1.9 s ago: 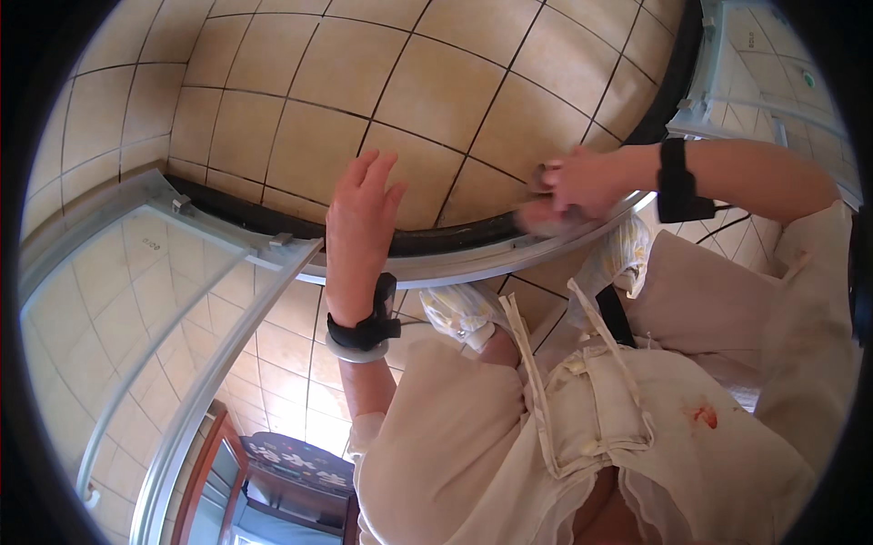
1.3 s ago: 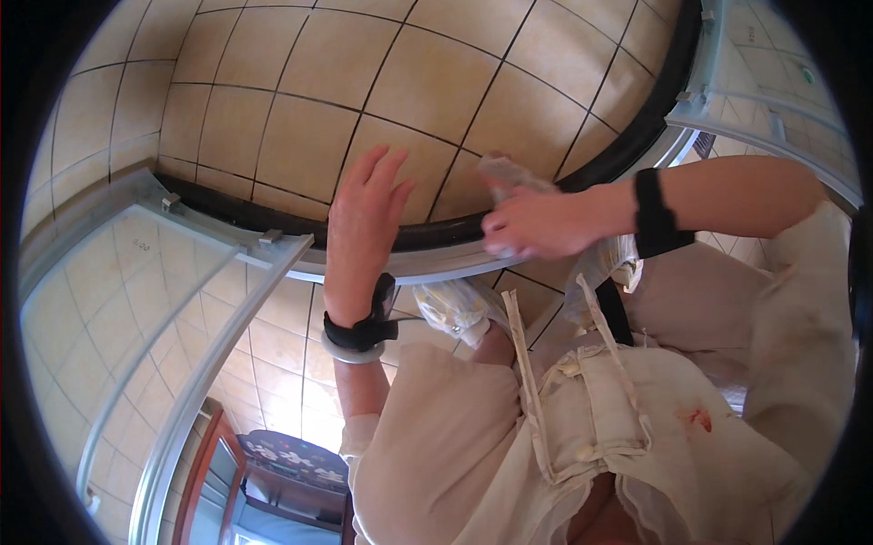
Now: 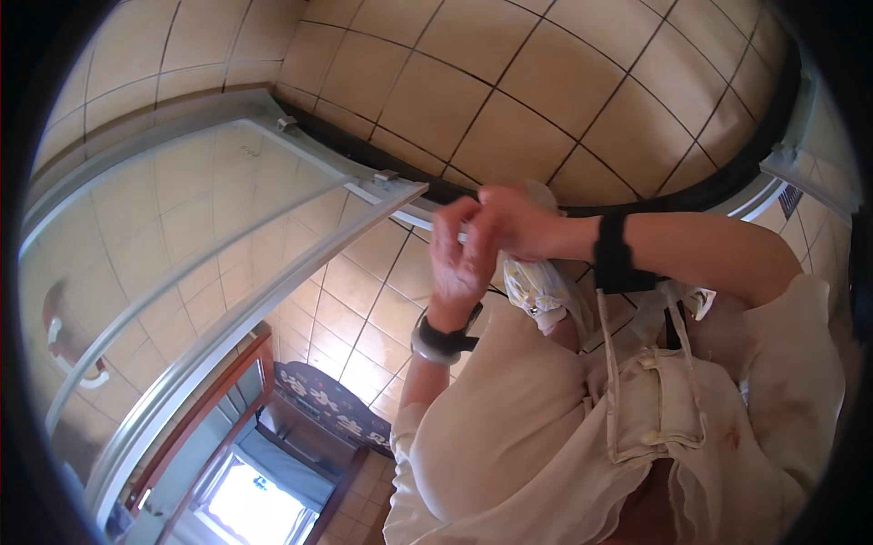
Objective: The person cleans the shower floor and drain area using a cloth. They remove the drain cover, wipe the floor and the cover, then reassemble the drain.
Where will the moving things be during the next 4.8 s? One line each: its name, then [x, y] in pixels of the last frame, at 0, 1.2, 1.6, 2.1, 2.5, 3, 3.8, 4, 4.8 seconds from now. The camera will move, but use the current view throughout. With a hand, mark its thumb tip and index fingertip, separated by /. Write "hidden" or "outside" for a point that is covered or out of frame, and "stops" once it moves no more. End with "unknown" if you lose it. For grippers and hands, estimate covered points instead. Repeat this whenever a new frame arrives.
pink and grey striped cloth: [527, 199] [460, 209] [401, 214] [449, 208] [467, 220] [677, 237] [731, 199] [759, 181] [769, 181]
left hand: [493, 226]/[497, 204] [447, 250]/[455, 236] [382, 217]/[382, 201] [454, 255]/[454, 233] [467, 260]/[457, 240] [680, 278]/[700, 254] [625, 229]/[649, 222] [619, 236]/[641, 227] [612, 233]/[631, 223]
right hand: [484, 231]/[479, 234] [654, 174]/[647, 170] [669, 174]/[668, 170] [678, 172]/[675, 171] [709, 180]/[707, 182] [683, 222]/[676, 209] [723, 246]/[717, 221] [766, 213]/[769, 184] [785, 189]/[785, 168]

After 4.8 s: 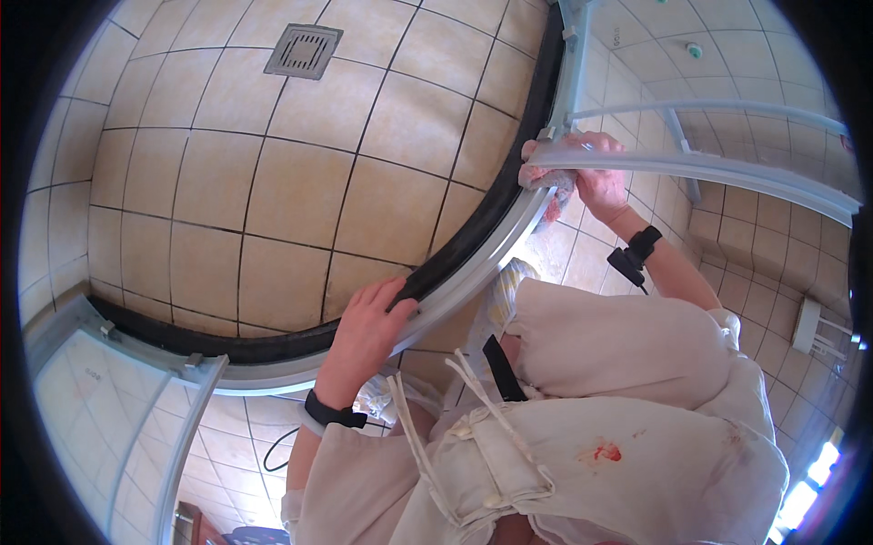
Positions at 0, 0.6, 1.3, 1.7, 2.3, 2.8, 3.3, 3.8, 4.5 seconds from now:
pink and grey striped cloth: [548, 172] [560, 159] [557, 155] [551, 172] [534, 187] [451, 280] [407, 310] [363, 336] [361, 327]
left hand: [396, 321]/[410, 302] [399, 322]/[414, 304] [400, 318]/[415, 298] [395, 329]/[410, 309] [384, 321]/[399, 300] [434, 316]/[449, 284] [398, 308]/[404, 284] [369, 375]/[366, 355] [393, 357]/[369, 332]
right hand: [571, 167]/[561, 150] [576, 157]/[567, 139] [569, 151]/[567, 140] [559, 196]/[553, 179] [554, 202]/[540, 188] [480, 298]/[473, 297] [441, 363]/[428, 353] [454, 245]/[442, 244] [452, 253]/[440, 250]

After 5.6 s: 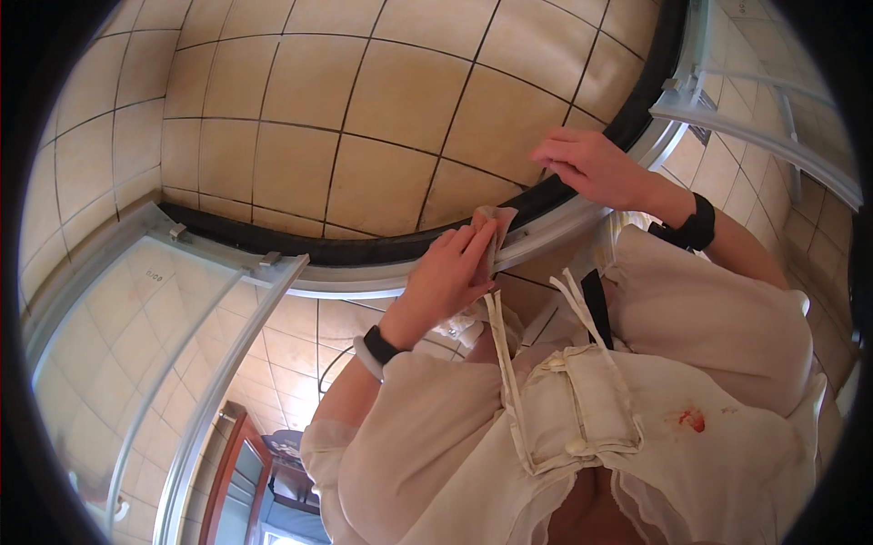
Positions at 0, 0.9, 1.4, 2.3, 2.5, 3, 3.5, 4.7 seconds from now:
pink and grey striped cloth: [488, 234] [548, 229] [564, 213] [618, 177] [613, 181] [610, 178] [620, 176] [637, 161]
left hand: [491, 280]/[501, 211] [523, 276]/[525, 215] [527, 262]/[538, 219] [518, 263]/[531, 228] [519, 262]/[531, 229] [520, 261]/[533, 227] [519, 263]/[528, 225] [529, 261]/[550, 217]
right hand: [556, 164]/[542, 159] [597, 208]/[594, 194] [588, 243]/[587, 193] [653, 168]/[643, 134] [652, 168]/[639, 143] [627, 171]/[633, 157] [639, 173]/[636, 156] [670, 155]/[667, 140]

